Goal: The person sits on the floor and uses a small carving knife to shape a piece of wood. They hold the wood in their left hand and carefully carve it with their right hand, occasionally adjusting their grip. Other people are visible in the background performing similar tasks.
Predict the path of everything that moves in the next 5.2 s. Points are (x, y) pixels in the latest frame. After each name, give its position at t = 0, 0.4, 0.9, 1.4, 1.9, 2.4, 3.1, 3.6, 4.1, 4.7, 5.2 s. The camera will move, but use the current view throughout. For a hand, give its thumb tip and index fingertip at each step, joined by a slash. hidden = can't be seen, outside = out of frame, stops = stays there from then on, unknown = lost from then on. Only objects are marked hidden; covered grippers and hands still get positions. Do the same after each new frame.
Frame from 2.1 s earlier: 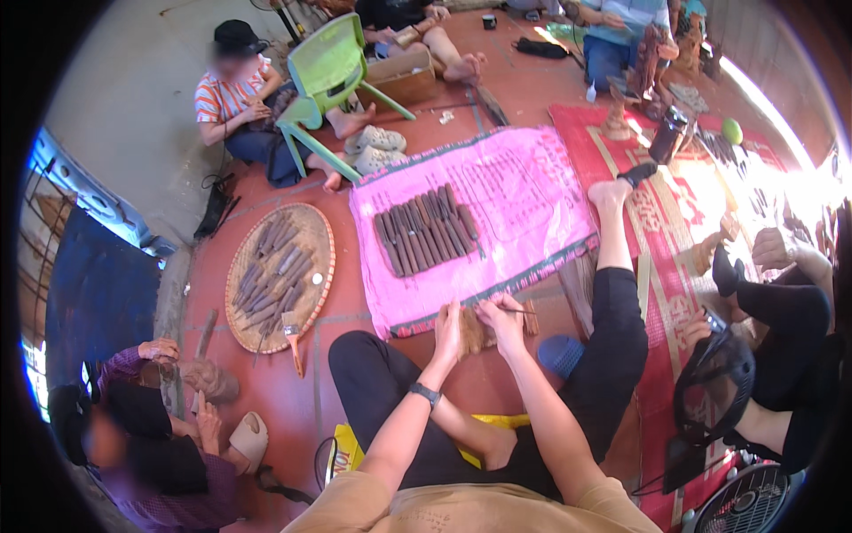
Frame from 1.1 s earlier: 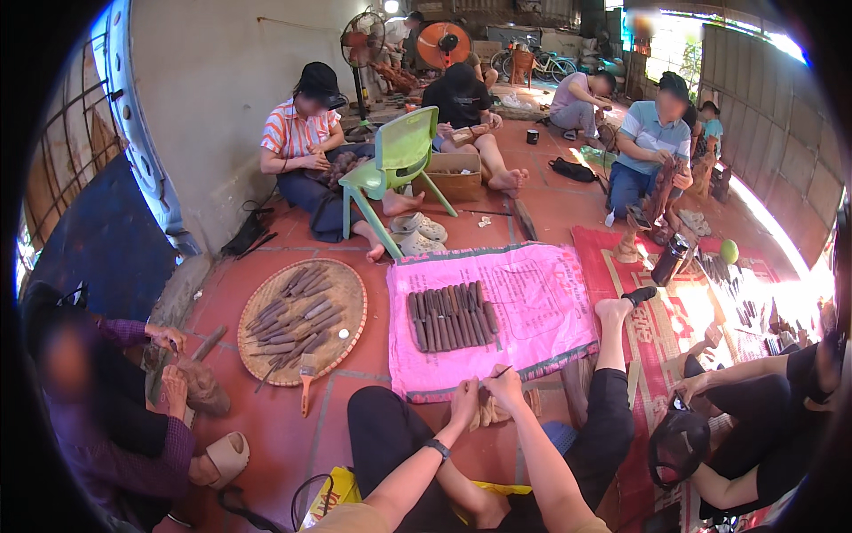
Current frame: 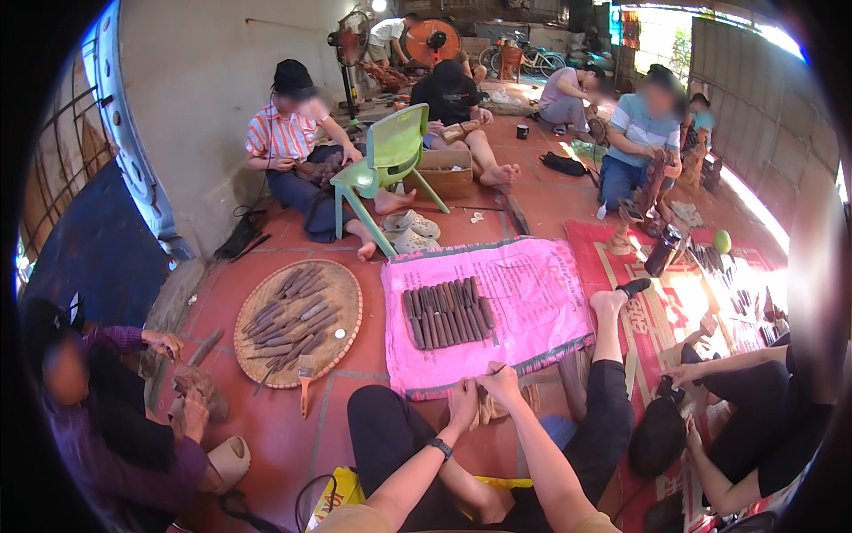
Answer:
small carving knife: (494, 373) (565, 339) (606, 357) (509, 403) stops
left hand: (472, 377)/(475, 382) (470, 377)/(473, 385) (467, 375)/(468, 386) (470, 375)/(471, 385) (443, 379)/(436, 367) (441, 380)/(438, 370) (476, 383)/(465, 375) (484, 382)/(472, 380) (470, 380)/(468, 383) (473, 378)/(464, 375) (471, 378)/(473, 380)
right hand: (484, 377)/(492, 379) (548, 336)/(558, 310) (581, 325)/(581, 324) (498, 390)/(499, 387) stops

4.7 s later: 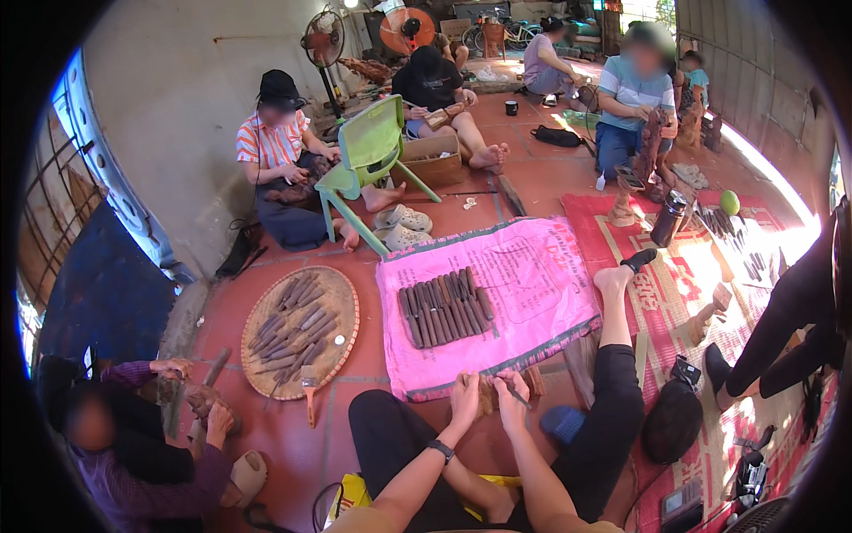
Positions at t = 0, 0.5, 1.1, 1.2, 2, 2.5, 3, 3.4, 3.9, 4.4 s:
right hand: (500, 379)/(499, 376) (496, 384)/(496, 381) (487, 387)/(490, 386) (488, 388)/(492, 387) (488, 385)/(493, 389) (499, 385)/(505, 387) (494, 389)/(501, 393) stops

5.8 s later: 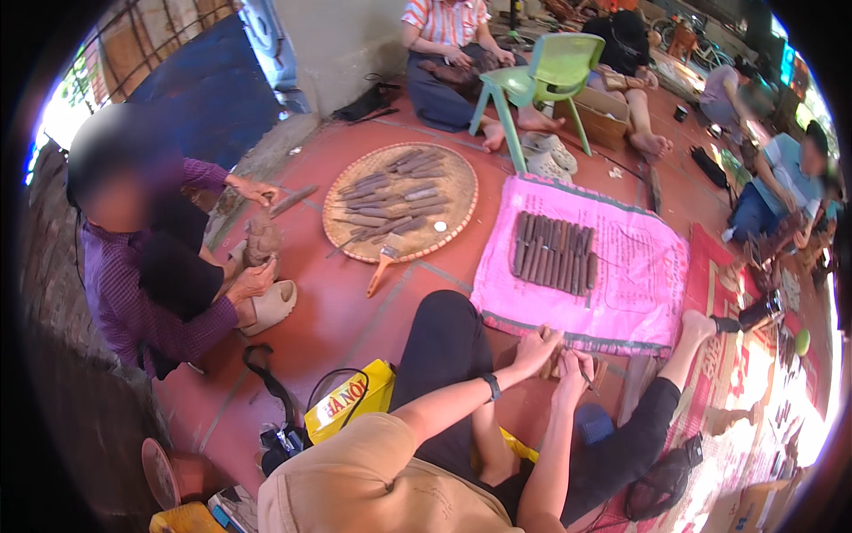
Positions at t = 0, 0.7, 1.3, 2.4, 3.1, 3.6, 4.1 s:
small carving knife: (584, 377) (566, 364) (566, 358) (575, 364) stops
light wooden carving piece: (552, 361) (528, 355) (526, 348) (535, 355) (539, 358) (547, 359) (549, 360)
left hand: (561, 330)/(552, 334) (543, 324)/(543, 329) (543, 322)/(539, 323) (541, 326)/(543, 330) (545, 327)/(544, 335) (551, 329)/(548, 330) (551, 331)/(549, 330)

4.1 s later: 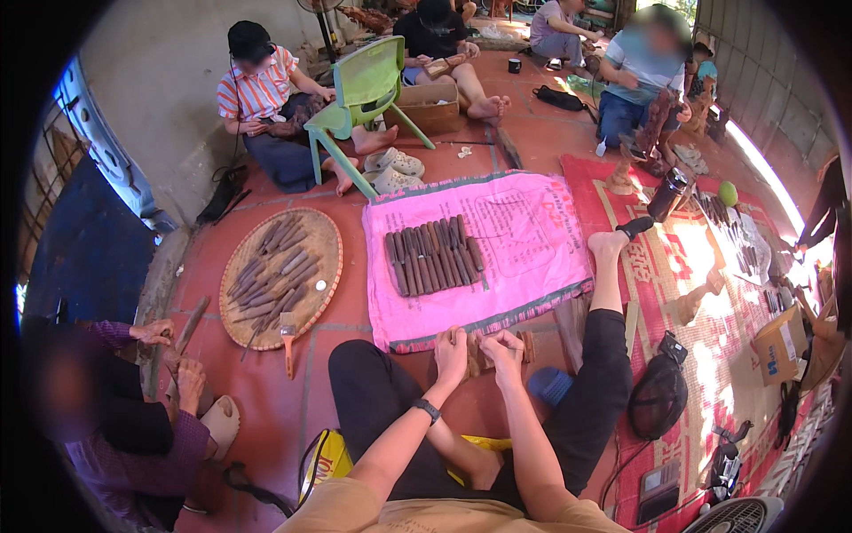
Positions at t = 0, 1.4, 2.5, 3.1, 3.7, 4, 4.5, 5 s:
small carving knife: (503, 344) (493, 350) (486, 348) (486, 344) (486, 344) (486, 345) (495, 347) (499, 353)
light wooden carving piece: (474, 356) (460, 362) (459, 362) (457, 359) (455, 358) (455, 358) (461, 359) (463, 360)

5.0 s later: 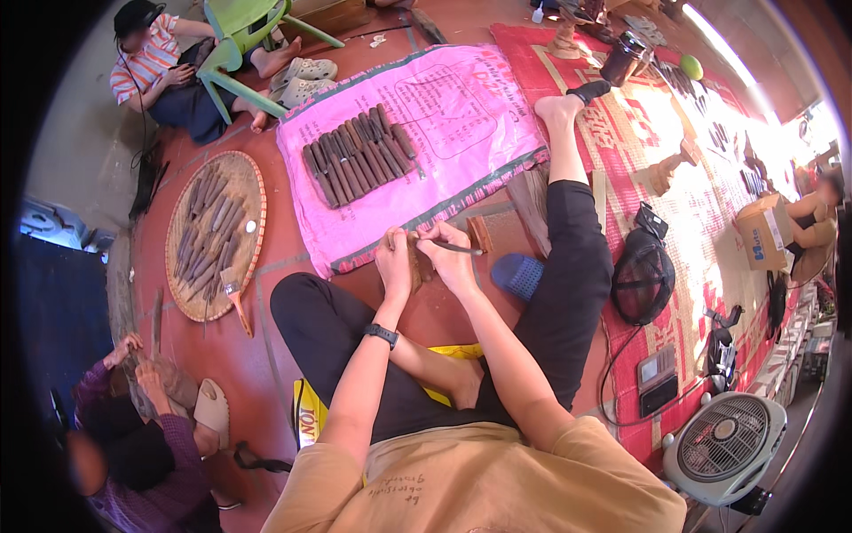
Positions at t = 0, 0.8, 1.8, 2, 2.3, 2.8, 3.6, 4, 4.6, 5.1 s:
small carving knife: (453, 247) (472, 241) (459, 241) (458, 240) (450, 241) (455, 239) (467, 242) (455, 235) (465, 240) (473, 244)
light wooden carving piece: (417, 263) (424, 264) (421, 266) (421, 265) (420, 265) (420, 265) (431, 261) (430, 254) (449, 248) (443, 249)
left hand: (397, 230)/(402, 231) (409, 232)/(410, 240) (396, 238)/(406, 239) (397, 238)/(407, 238) (396, 240)/(405, 238) (396, 238)/(405, 237) (405, 233)/(410, 237) (406, 227)/(412, 232) (415, 222)/(423, 228) (414, 233)/(414, 243)
right hand: (422, 238)/(427, 242) (437, 231)/(440, 232) (429, 239)/(437, 241) (429, 240)/(438, 242) (428, 240)/(436, 244) (427, 237)/(434, 243) (437, 235)/(444, 242) (433, 229)/(439, 234) (457, 227)/(464, 232) (431, 235)/(432, 232)

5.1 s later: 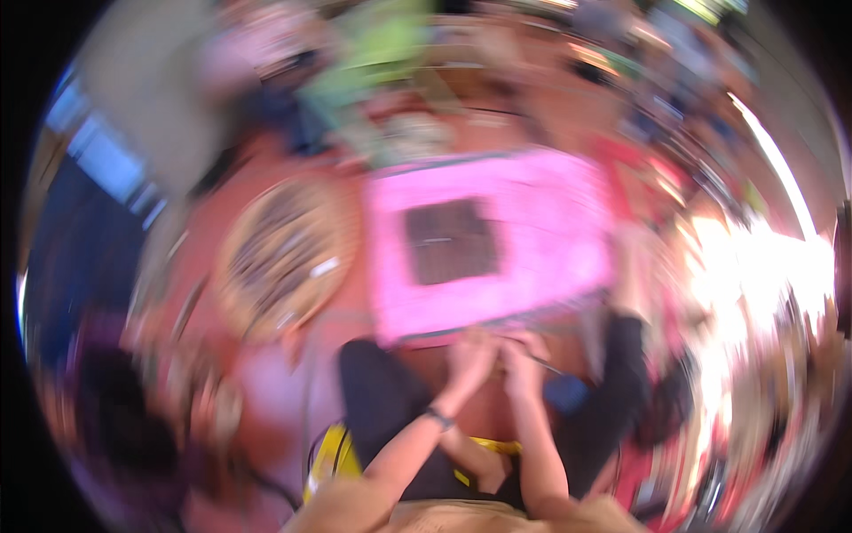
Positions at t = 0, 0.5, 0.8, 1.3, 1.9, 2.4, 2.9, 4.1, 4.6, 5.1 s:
small carving knife: (539, 362) (545, 359) (548, 357) hidden hidden hidden hidden hidden (352, 457) (306, 516)
light wooden carving piece: (509, 357) (504, 356) (500, 356) (521, 352) hidden hidden hidden hidden (544, 353) (543, 352)
black cable: (335, 451) (335, 451) (335, 451) (335, 451) (335, 451) (335, 451) (335, 451) (335, 451) (341, 460) (290, 514)
left hand: (489, 335)/(485, 342) (492, 329)/(493, 327) (493, 330)/(484, 332) (512, 324)/(502, 317) (522, 316)/(515, 312) (515, 310)/(514, 317) (501, 327)/(501, 330) (519, 324)/(503, 318) (520, 331)/(504, 322) (521, 336)/(504, 325)
right hand: (505, 343)/(507, 340) (513, 340)/(515, 342) (521, 336)/(521, 333) (543, 327)/(537, 323) (539, 322)/(537, 322) (540, 321)/(539, 322) (517, 343)/(522, 347) (402, 382)/(402, 368) (339, 447)/(332, 447) (292, 509)/(283, 511)

